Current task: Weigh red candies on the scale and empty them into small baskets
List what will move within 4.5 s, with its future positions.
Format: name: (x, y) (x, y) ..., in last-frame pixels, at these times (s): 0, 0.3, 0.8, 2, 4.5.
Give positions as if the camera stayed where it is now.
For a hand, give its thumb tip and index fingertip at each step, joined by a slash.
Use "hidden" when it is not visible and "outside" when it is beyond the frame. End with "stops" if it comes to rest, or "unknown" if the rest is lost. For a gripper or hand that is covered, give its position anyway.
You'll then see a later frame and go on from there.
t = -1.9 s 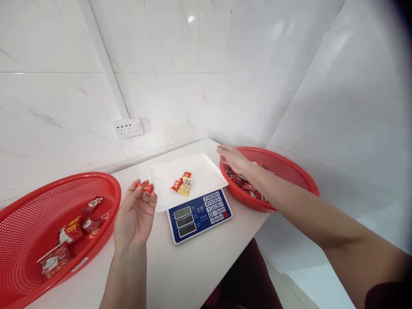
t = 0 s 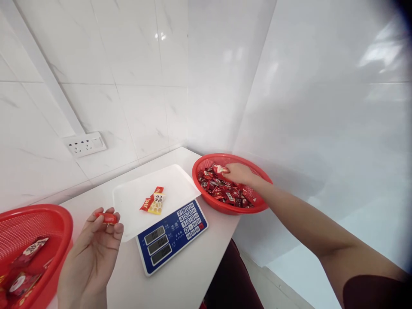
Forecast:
small red candy with gold lettering: (109, 218) (113, 219) (104, 222) (16, 257) hidden
large red packet with gold emblem: (221, 169) (205, 174) (171, 196) (166, 194) (166, 194)
left hand: (105, 216)/(101, 211) (108, 216)/(102, 211) (98, 219)/(92, 215) outside/(1, 246) unknown
right hand: (221, 176)/(226, 176) (211, 171)/(216, 175) (178, 199)/(177, 197) (234, 197)/(233, 186) unknown

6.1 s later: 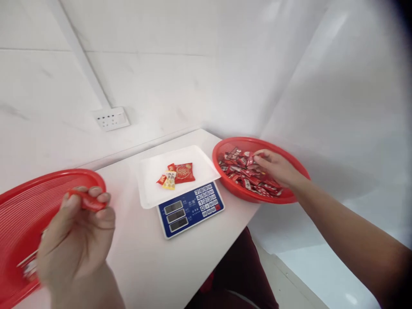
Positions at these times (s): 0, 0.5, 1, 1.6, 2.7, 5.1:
small red candy with gold lettering: hidden (79, 204) (69, 203) (69, 211) hidden hidden
dark red and black candy: (252, 160) (189, 180) (180, 184) stops
right hand: (250, 159)/(251, 159) (190, 181)/(190, 174) (229, 183)/(228, 173) (227, 187)/(227, 176) (227, 189)/(224, 183) (238, 180)/(239, 174)

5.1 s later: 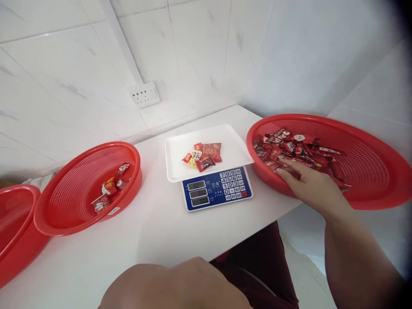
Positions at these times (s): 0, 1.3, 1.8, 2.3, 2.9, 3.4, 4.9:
small red candy packet: (187, 158) (187, 158) (187, 158) (187, 158) (187, 158) (186, 157) (101, 197)
red plastic basket: (89, 189) hidden hidden hidden outside stops
red plastic basket: (14, 221) hidden hidden hidden (103, 184) stops

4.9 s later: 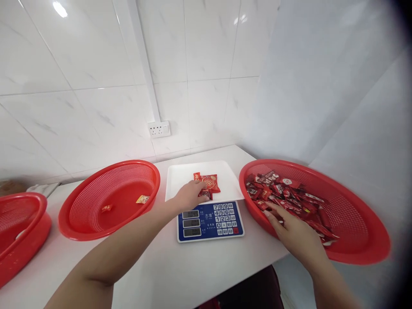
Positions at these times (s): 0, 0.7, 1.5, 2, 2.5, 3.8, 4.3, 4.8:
small red candy packet: (197, 177) (198, 178) (165, 164) (109, 190) stops
large red packet with gold emblem: (210, 183) (210, 183) (163, 173) (106, 202) stops
dark red and black candy: (205, 194) (124, 183) stops
red candy with white lettering: hidden hidden hidden hidden hidden hidden (271, 176) (194, 184)
red candy with white spots: hidden hidden hidden hidden hidden hidden (280, 173) (211, 175)
left hand: (207, 197)/(206, 193) (203, 181)/(199, 172) (165, 172)/(167, 162) unknown
right hand: (267, 211)/(264, 204) (268, 210)/(264, 203) (268, 212)/(263, 204) (267, 212)/(262, 205) (278, 223)/(273, 197) (292, 229)/(274, 203) (270, 182)/(266, 170) (201, 175)/(202, 166)

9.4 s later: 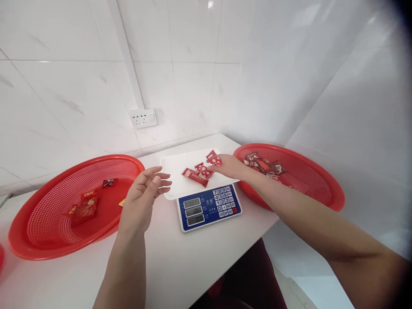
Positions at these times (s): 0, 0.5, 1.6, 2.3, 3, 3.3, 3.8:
red candy with white label: hidden (205, 220) (209, 197) (205, 179) stops
red candy with white spots: (214, 159) (225, 233) (236, 198) hidden hidden hidden hidden
left hand: (159, 175)/(162, 169) (203, 216)/(209, 209) (193, 195)/(192, 186) (153, 174)/(154, 169) (160, 176)/(160, 171) (157, 175)/(158, 172) (160, 177)/(159, 173)
right hand: (208, 169)/(210, 168) (217, 234)/(207, 237) (221, 196)/(220, 197) (239, 179)/(238, 169) (254, 174)/(255, 160) (269, 172)/(266, 166) (280, 167)/(276, 164)

